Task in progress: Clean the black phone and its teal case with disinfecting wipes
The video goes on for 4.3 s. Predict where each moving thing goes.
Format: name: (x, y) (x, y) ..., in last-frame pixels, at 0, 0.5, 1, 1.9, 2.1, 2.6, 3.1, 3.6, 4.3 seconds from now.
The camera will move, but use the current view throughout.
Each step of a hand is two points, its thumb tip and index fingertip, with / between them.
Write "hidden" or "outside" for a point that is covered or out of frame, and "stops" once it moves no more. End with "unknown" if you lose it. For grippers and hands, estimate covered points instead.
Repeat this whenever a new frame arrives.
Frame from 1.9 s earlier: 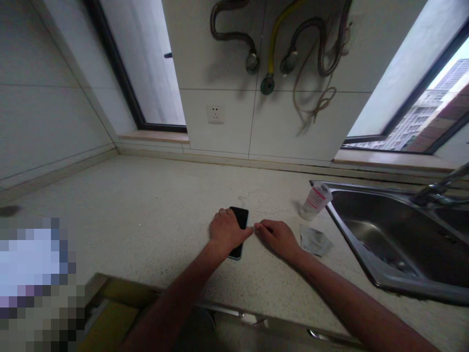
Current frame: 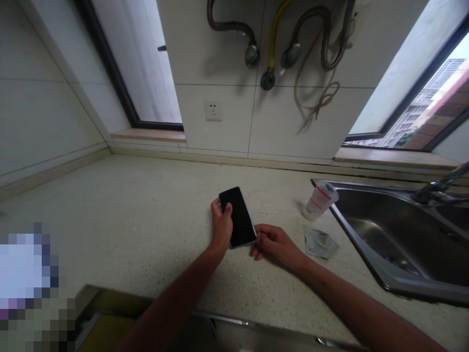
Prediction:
teal phone case: (248, 215) (254, 220) (254, 223) (251, 208) (250, 205) (248, 210) (244, 213) (245, 216) (246, 216)
left hand: (228, 204)/(223, 198) (233, 203)/(235, 206) (231, 207)/(232, 214) (255, 213)/(238, 201) (266, 230)/(242, 201) (263, 236)/(248, 207) (250, 236)/(252, 221) (252, 240)/(253, 227) (249, 240)/(253, 226)
right hand: (252, 243)/(249, 241) (254, 250)/(250, 239) (253, 256)/(250, 243) (259, 239)/(251, 229) (264, 236)/(253, 223) (264, 238)/(252, 219) (255, 239)/(248, 220) stops

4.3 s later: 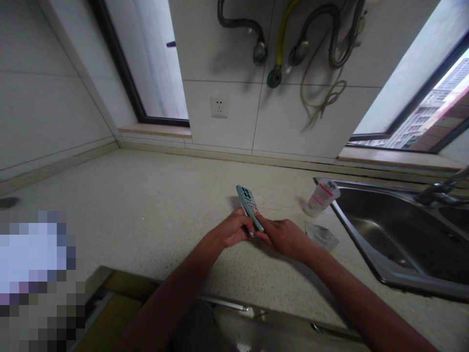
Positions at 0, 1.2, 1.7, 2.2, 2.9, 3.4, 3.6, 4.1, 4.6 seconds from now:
black phone: hidden (230, 191) (229, 205) (231, 206) (227, 212) stops
teal phone case: (250, 208) (272, 202) (266, 218) (262, 222) (261, 227) stops
left hand: (253, 231)/(256, 218) (239, 196)/(233, 188) (243, 211)/(229, 197) (239, 213)/(225, 200) (236, 211)/(224, 200) (258, 225)/(262, 214) (251, 228)/(260, 223) unknown
right hand: (256, 234)/(252, 215) (290, 204)/(290, 200) (279, 224)/(276, 218) (273, 233)/(266, 216) (272, 230)/(266, 214) (270, 233)/(263, 222) (271, 232)/(262, 220) (351, 185)/(366, 175) (314, 193)/(315, 190)

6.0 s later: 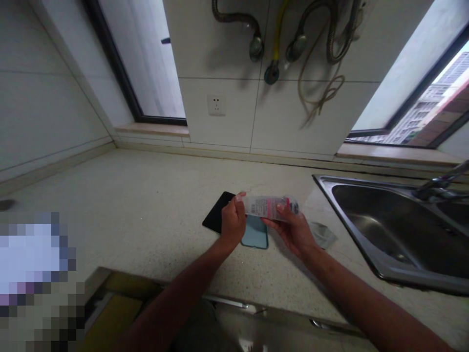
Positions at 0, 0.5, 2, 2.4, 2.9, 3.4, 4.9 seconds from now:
clear tube with pink label: (268, 207) (269, 208) (294, 193) (327, 181) (333, 182) (329, 182) (320, 188)
white wipe: (322, 235) (322, 235) (322, 235) (322, 235) (312, 219) (278, 189) (256, 194)
left hand: (239, 198)/(247, 196) (246, 197)/(251, 205) (246, 193)/(253, 199) (291, 214)/(293, 210) (319, 239)/(315, 239) (267, 188)/(269, 190) (259, 198)/(260, 188)
right hand: (277, 206)/(275, 204) (281, 201)/(277, 202) (310, 189)/(304, 190) (345, 184)/(335, 180) (351, 184)/(339, 179) (354, 182)/(338, 180) (339, 187)/(328, 183)

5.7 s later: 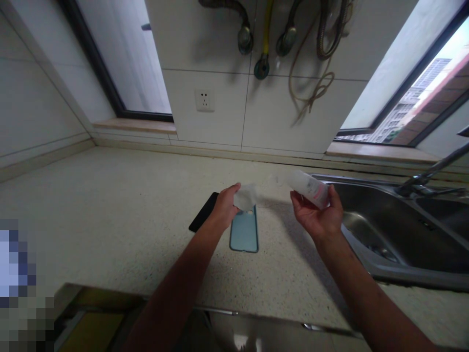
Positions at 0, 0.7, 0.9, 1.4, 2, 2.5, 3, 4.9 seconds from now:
clear tube with pink label: (308, 188) (321, 182) (317, 186) (289, 199) (283, 202) (291, 196) (286, 199) (287, 196)
white wipe: (246, 197) (257, 207) (259, 210) (259, 214) (258, 213) (259, 211) (263, 217) (256, 220)
left hand: (240, 185)/(243, 187) (247, 192)/(259, 192) (251, 194)/(263, 194) (252, 195)/(268, 194) (250, 194)/(266, 194) (252, 194)/(266, 194) (256, 193)/(271, 196) (262, 195)/(265, 207)
right hand: (331, 186)/(318, 184) (313, 185)/(327, 181) (307, 193)/(322, 183) (280, 210)/(291, 192) (277, 212)/(282, 195) (284, 203)/(288, 192) (280, 208)/(284, 192) (280, 203)/(285, 192)

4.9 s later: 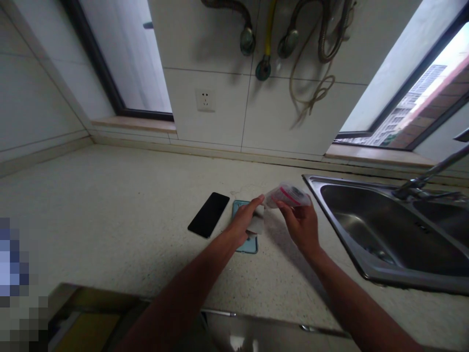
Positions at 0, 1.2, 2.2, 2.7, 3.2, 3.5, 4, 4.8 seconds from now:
teal phone case: (248, 241) (248, 241) (244, 227) (251, 226) (249, 225) (251, 226) (256, 240) (242, 221)
clear tube with pink label: (287, 198) (308, 194) stops
white wipe: (256, 221) (254, 208) (263, 218) (267, 223) (266, 225) (284, 208) (254, 201) (250, 235)
left hand: (262, 196)/(264, 208) (256, 198)/(254, 198) (241, 210)/(232, 212) (243, 207)/(242, 207) (243, 197)/(255, 204) (239, 195)/(260, 201) (243, 199)/(267, 207) (229, 190)/(253, 200)
right hand: (279, 204)/(284, 194) (313, 190)/(326, 182) unknown

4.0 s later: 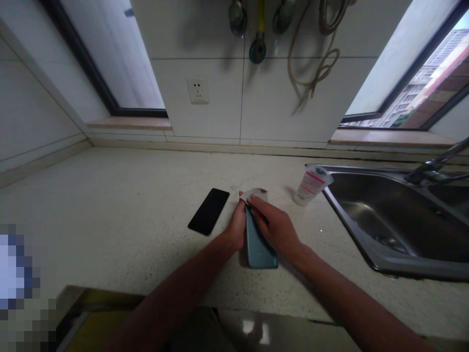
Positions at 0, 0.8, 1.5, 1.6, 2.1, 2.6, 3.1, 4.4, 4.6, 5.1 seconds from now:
teal phone case: (256, 237) (243, 218) (252, 229) (256, 233) (254, 235) (251, 229) (248, 222) (247, 211) (247, 208) (242, 207)
white wipe: (254, 196) (251, 231) (255, 212) (260, 206) (250, 203) (247, 207) (245, 207) (236, 221) (235, 220) (231, 227)
left hand: (243, 193)/(269, 201) (228, 185)/(253, 194) (243, 190)/(254, 205) (249, 192)/(258, 209) (247, 193)/(263, 204) (240, 186)/(262, 194) (236, 184)/(258, 187) (233, 184)/(255, 189) (235, 182)/(256, 188) (230, 179)/(251, 186)
right hand: (255, 213)/(246, 202) (254, 247)/(247, 249) (259, 216)/(258, 218) (263, 205)/(261, 207) (253, 213)/(244, 204) (252, 218)/(250, 201) (255, 213)/(251, 212) (242, 232)/(235, 230) (241, 233)/(234, 231) (238, 233)/(232, 236)

